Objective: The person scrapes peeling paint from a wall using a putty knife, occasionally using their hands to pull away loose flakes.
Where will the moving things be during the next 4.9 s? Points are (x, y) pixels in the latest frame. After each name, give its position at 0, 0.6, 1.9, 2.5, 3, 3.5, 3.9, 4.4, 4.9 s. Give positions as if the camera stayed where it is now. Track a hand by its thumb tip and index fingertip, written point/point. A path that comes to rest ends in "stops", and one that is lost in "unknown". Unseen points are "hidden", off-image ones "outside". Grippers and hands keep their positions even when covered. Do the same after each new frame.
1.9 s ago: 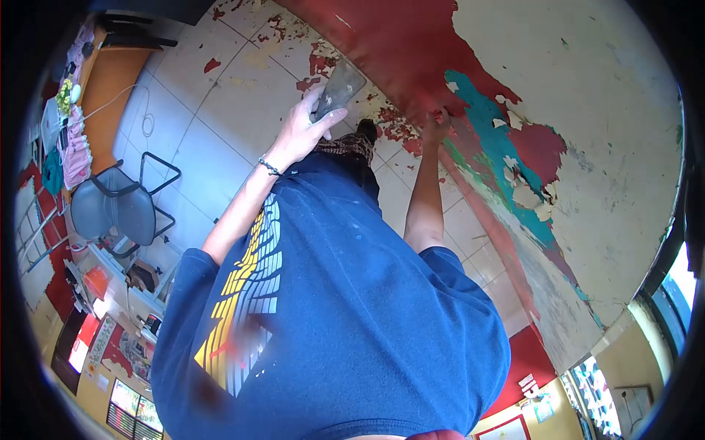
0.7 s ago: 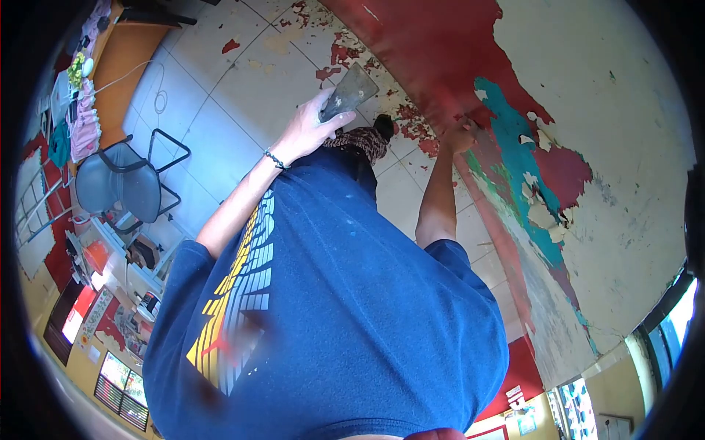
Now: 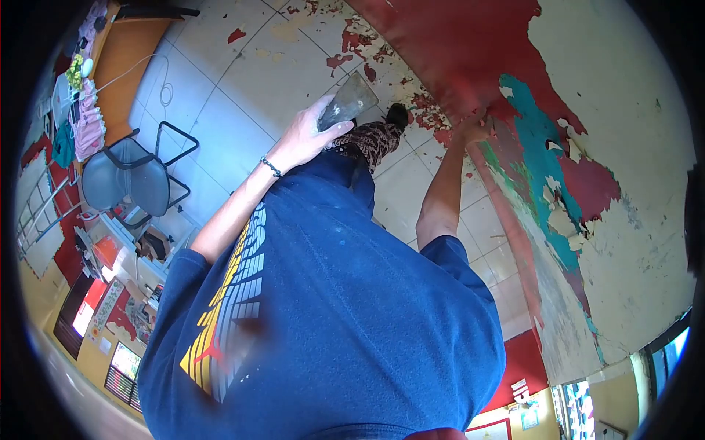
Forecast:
metal putty knife: (343, 106) (348, 102) (343, 93) (345, 94) (345, 90) (345, 93) (350, 79) (521, 155) (548, 187)
left hand: (351, 125)/(339, 100) (354, 123)/(340, 97) (351, 110)/(339, 88) (350, 115)/(338, 88) (352, 113)/(338, 84) (351, 112)/(338, 82) (361, 103)/(354, 79) (530, 187)/(527, 158) (575, 185)/(571, 168)
right hand: (485, 110)/(478, 113) (485, 109)/(478, 116) (479, 120)/(476, 121) (488, 118)/(482, 116) (499, 115)/(485, 117) (423, 112)/(421, 107) (395, 134)/(393, 139) (473, 190)/(471, 173) (532, 206)/(512, 199)

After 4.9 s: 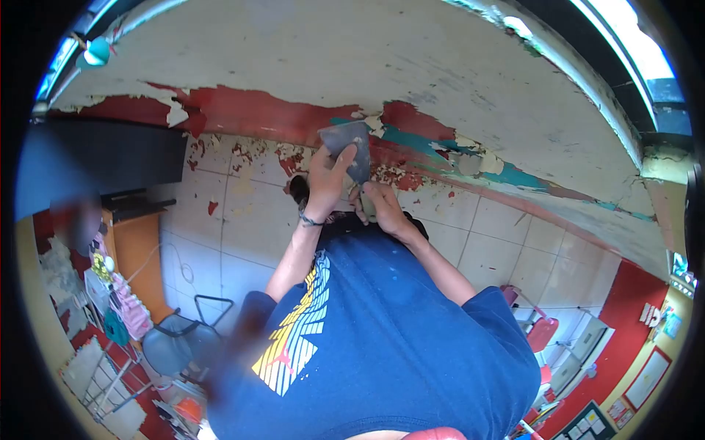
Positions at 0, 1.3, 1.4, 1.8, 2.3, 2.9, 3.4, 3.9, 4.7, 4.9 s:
metal putty knife: (355, 165) (328, 119) (324, 119) (329, 123) (352, 121) (355, 121) (355, 122) (348, 124) (352, 117) (336, 114)
left hand: (352, 148)/(355, 139) (275, 145)/(272, 140) (276, 145)/(269, 141) (288, 151)/(285, 151) (301, 141)/(301, 147) (312, 144)/(317, 146) (311, 142)/(311, 149) (314, 146)/(313, 155) (314, 143)/(311, 162) (305, 145)/(303, 166)
right hand: (366, 184)/(354, 193) (328, 129)/(307, 124) (323, 128)/(301, 126) (347, 125)/(317, 125) (365, 124)/(339, 123) (370, 123)/(343, 122) (370, 126)/(342, 124) (367, 127)/(344, 124) (369, 121)/(339, 123) (360, 119)/(325, 124)

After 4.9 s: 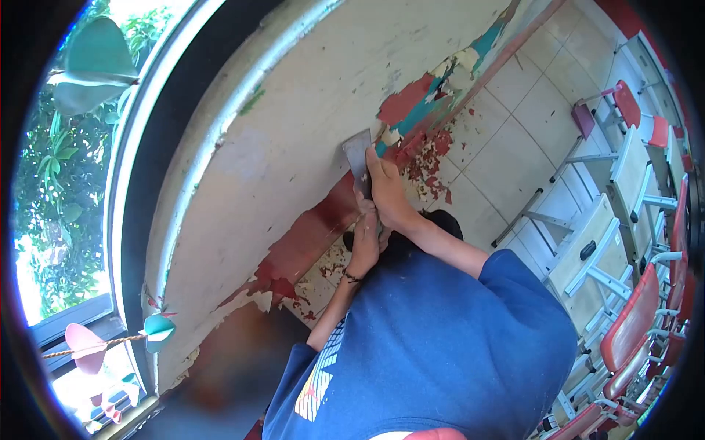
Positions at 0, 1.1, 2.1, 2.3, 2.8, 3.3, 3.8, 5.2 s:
metal putty knife: (360, 164) (368, 150) (364, 157) (373, 149) (367, 162) (372, 152) (364, 163) (388, 128)
left hand: (371, 206)/(387, 219) (374, 198)/(384, 209) (375, 202)/(390, 222) (378, 197)/(392, 215) (376, 202)/(388, 222) (374, 194)/(388, 200) (373, 198)/(384, 195) (374, 182)/(376, 192)
right hand: (377, 146)/(365, 177) (386, 129)/(369, 158) (378, 140)/(367, 172) (384, 134)/(372, 167) (379, 144)/(370, 173) (385, 134)/(371, 164) (380, 139)/(367, 169) (395, 126)/(377, 148)

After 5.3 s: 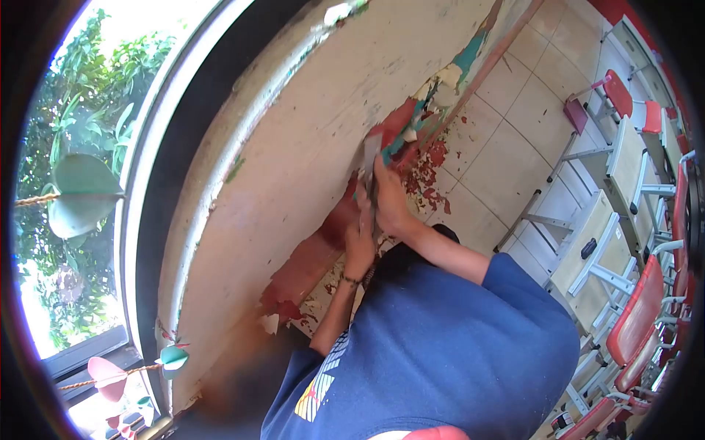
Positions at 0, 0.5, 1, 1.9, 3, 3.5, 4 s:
metal putty knife: (370, 165) (362, 179) (359, 181) (358, 184) (362, 176) (356, 188) (366, 174)
left hand: (363, 210)/(375, 219) (373, 223)/(379, 231) (381, 225)/(389, 229) (380, 224)/(389, 227) (384, 219)/(391, 219) (377, 222)/(391, 222) (382, 216)/(392, 221)
right hand: (382, 158)/(367, 179) (376, 171)/(365, 189) (366, 180)/(360, 201) (366, 175)/(361, 201) (369, 168)/(365, 196) (366, 171)/(364, 199) (373, 161)/(367, 191)

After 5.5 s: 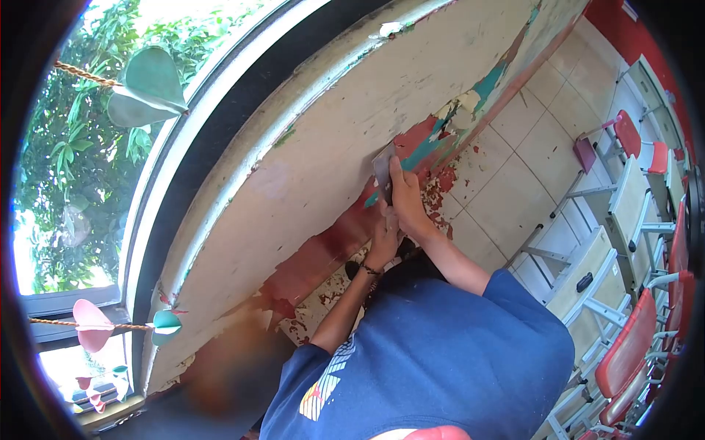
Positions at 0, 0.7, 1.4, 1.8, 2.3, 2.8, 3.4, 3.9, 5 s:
metal putty knife: (384, 176) (384, 165) (377, 182) (378, 189) (378, 180) (385, 169) (382, 170) (379, 187) (379, 154)
left hand: (394, 216)/(403, 218) (389, 208)/(402, 210) (390, 218)/(401, 225) (394, 224)/(406, 225) (392, 218)/(405, 223) (392, 208)/(403, 218) (391, 209)/(402, 212) (390, 220)/(402, 230) (384, 200)/(399, 203)
right hand: (395, 160)/(384, 190) (395, 155)/(382, 186) (389, 162)/(378, 192) (391, 167)/(380, 196) (391, 164)/(381, 194) (394, 159)/(383, 188) (393, 158)/(382, 188) (389, 171)/(380, 199) (397, 145)/(382, 177)

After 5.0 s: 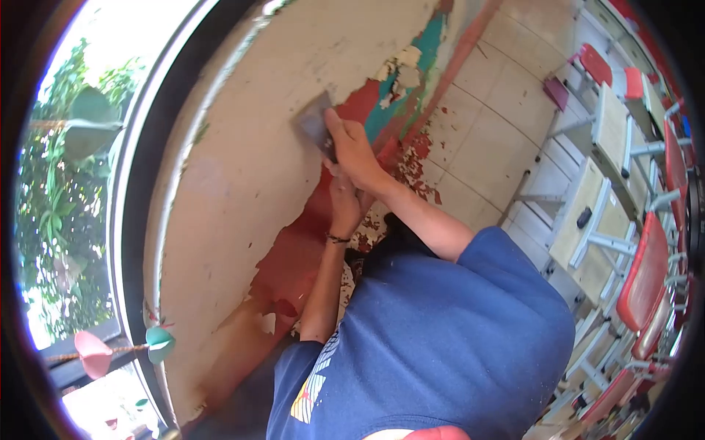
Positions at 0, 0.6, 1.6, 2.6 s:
metal putty knife: (321, 130) (329, 159) stops
left hand: (339, 174)/(360, 174) (356, 186)/(375, 190) (358, 188)/(372, 185) (356, 184)/(376, 190)
right hand: (330, 115)/(325, 151) (338, 137)/(335, 166) stops

